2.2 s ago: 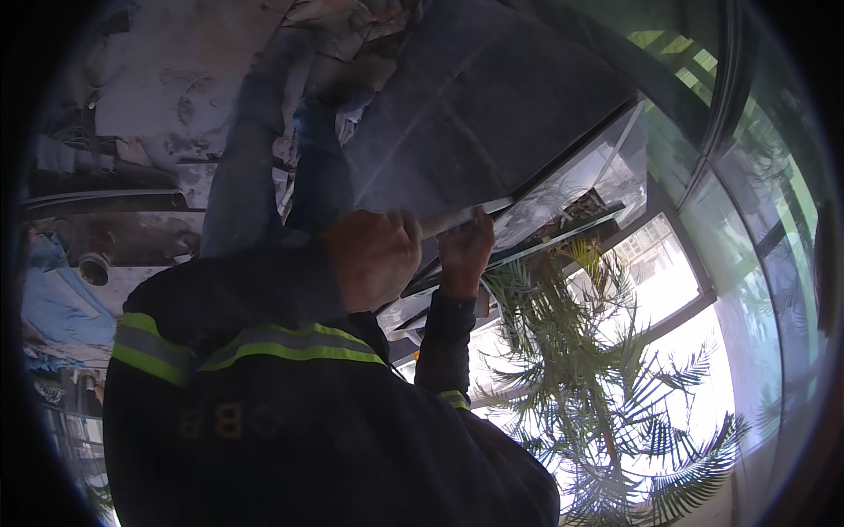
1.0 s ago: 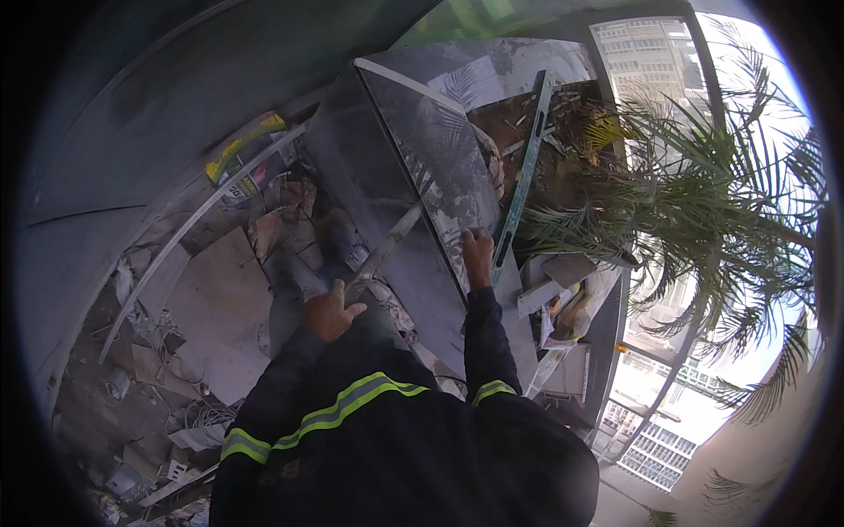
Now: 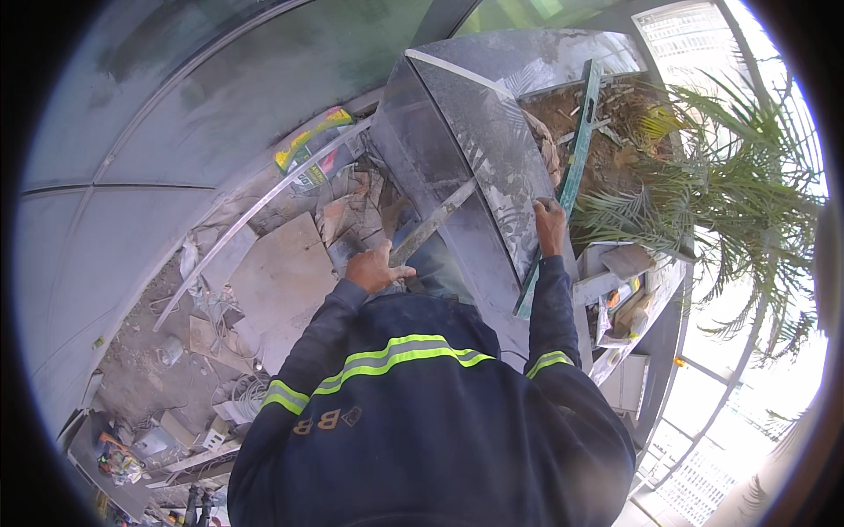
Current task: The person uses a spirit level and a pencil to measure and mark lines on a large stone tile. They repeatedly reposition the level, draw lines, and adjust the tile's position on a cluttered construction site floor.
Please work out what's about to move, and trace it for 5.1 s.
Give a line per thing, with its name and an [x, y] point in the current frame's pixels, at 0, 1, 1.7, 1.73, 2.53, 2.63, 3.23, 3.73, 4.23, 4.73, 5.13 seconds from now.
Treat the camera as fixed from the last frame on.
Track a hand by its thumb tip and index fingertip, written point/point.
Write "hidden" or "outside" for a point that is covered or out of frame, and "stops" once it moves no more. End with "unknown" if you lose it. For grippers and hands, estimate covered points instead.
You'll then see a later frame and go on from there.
flat metal blade: [431, 224] [424, 221] [433, 223] [432, 220] [445, 183] stops
left hand: [412, 273]/[384, 246] [420, 261]/[392, 251] [414, 257]/[386, 255] [414, 256]/[386, 255] [445, 202]/[425, 193] [452, 201]/[432, 193] [453, 199]/[435, 194] [452, 204]/[426, 197] [354, 205]/[346, 206] [360, 267]/[348, 265] [384, 284]/[382, 286]
right hand: [537, 202]/[536, 198] [507, 114]/[509, 112] [500, 100]/[500, 116] [501, 99]/[501, 115] [504, 97]/[502, 118] [504, 97]/[503, 119] [497, 103]/[493, 121] [494, 107]/[490, 124] [534, 179]/[544, 176] [468, 308]/[470, 310] [423, 356]/[421, 358]

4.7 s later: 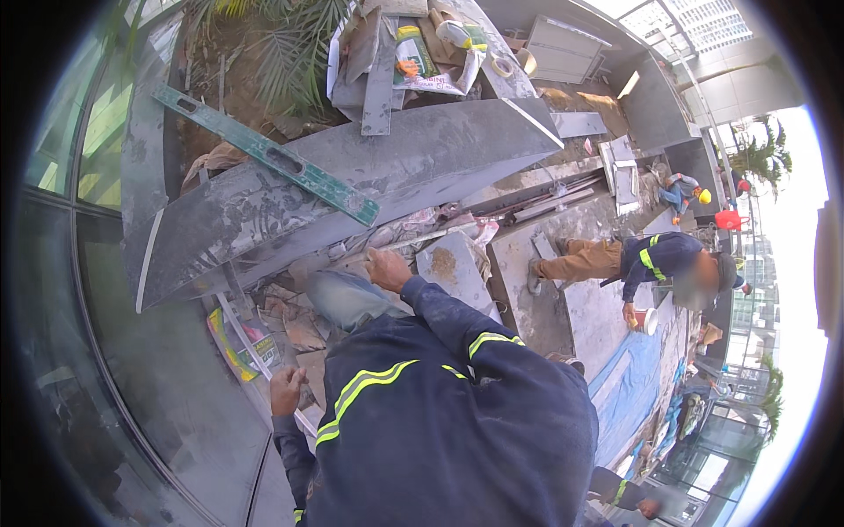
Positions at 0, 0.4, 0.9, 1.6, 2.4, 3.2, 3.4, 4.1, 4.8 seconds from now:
pencil: [369, 249] hidden hidden hidden hidden hidden hidden hidden [575, 214]
left hand: [302, 371]/[302, 378] [318, 354]/[323, 353] [365, 301]/[357, 303] [419, 189]/[414, 175] [414, 192]/[407, 156] [405, 194]/[391, 161] [398, 189]/[380, 163] [489, 255]/[473, 267] [505, 251]/[499, 260]
right hand: [366, 265]/[371, 260] [435, 294]/[439, 294] [458, 341]/[461, 341] [445, 382]/[443, 383] [469, 395]/[465, 397] [569, 292]/[565, 295] [569, 277]/[566, 281] [565, 236]/[562, 238] [573, 213]/[573, 214]

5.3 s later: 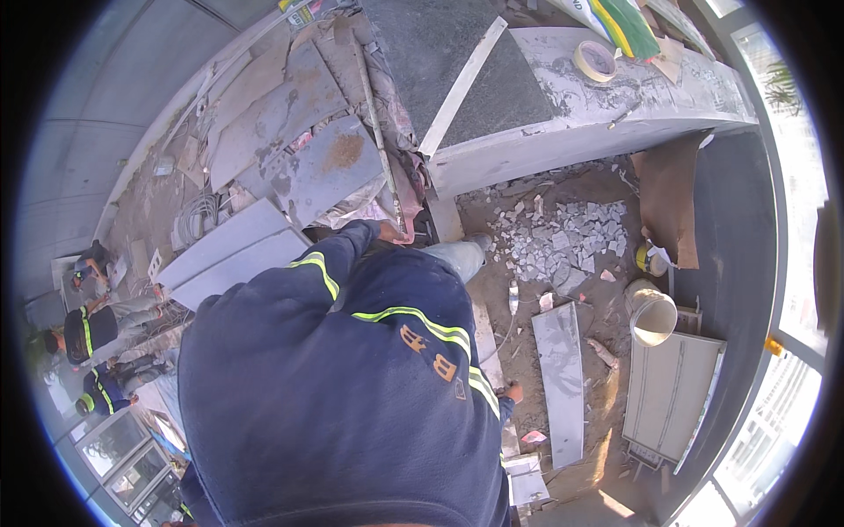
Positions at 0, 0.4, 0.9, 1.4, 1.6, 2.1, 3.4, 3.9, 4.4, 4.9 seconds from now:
orange angle grinder: [603, 352] [603, 352] [603, 352] [603, 352] [603, 352] [603, 352] [606, 380] [592, 329] [503, 292] [420, 289]
pencil: [455, 378] [494, 376] [541, 371] [546, 373] [547, 373] [550, 374] hidden hidden hidden hidden
left hand: [412, 237]/[402, 239] [430, 234]/[420, 243] [427, 242]/[425, 248] [479, 232]/[470, 239] [480, 238]/[473, 242] [466, 337]/[463, 301] [472, 376]/[463, 369] [588, 354]/[584, 330] [481, 296]/[488, 283] [393, 301]/[401, 279]
right hand: [519, 379]/[513, 378] [540, 351]/[542, 353] [528, 366]/[526, 371] [487, 393]/[482, 399] [493, 401]/[490, 406] [551, 371]/[549, 374] [590, 394]/[589, 395] [605, 380]/[615, 370] [602, 349]/[599, 319] [555, 257]/[551, 246]

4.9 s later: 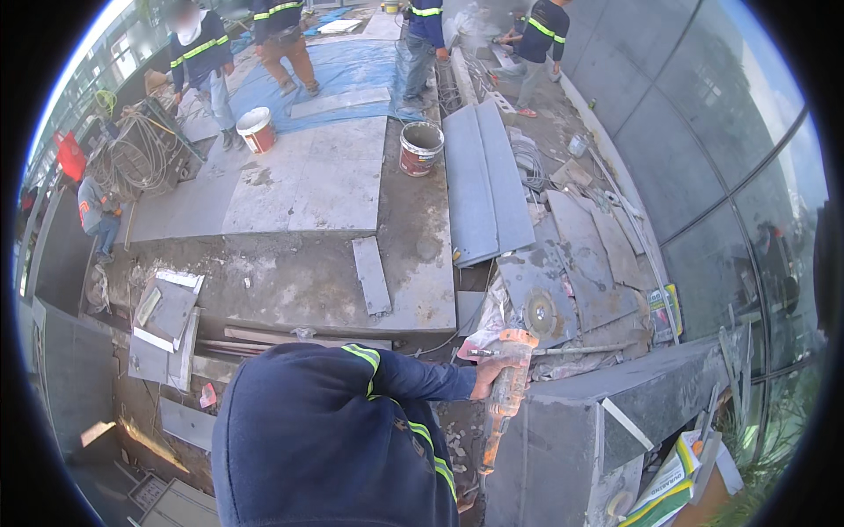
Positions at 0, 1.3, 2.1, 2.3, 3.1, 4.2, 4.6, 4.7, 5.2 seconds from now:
orange angle grinder: [509, 379] [559, 177] [695, 205] [711, 207] [735, 263] [739, 249] stops
left hand: [523, 362]/[525, 369] [566, 165]/[569, 178] [698, 195]/[697, 209] [718, 197]/[718, 211] [749, 253]/[746, 265] [750, 243]/[747, 254] [747, 247]/[743, 258] [745, 248]/[743, 259] [739, 244]/[737, 255]
right hand: [462, 479]/[470, 477] [497, 359]/[474, 366] [690, 284]/[673, 289] [711, 286]/[699, 298] [674, 337]/[663, 341] [703, 314]/[693, 318] [692, 315]/[681, 315] [692, 316]/[682, 315] [728, 322]/[719, 326]

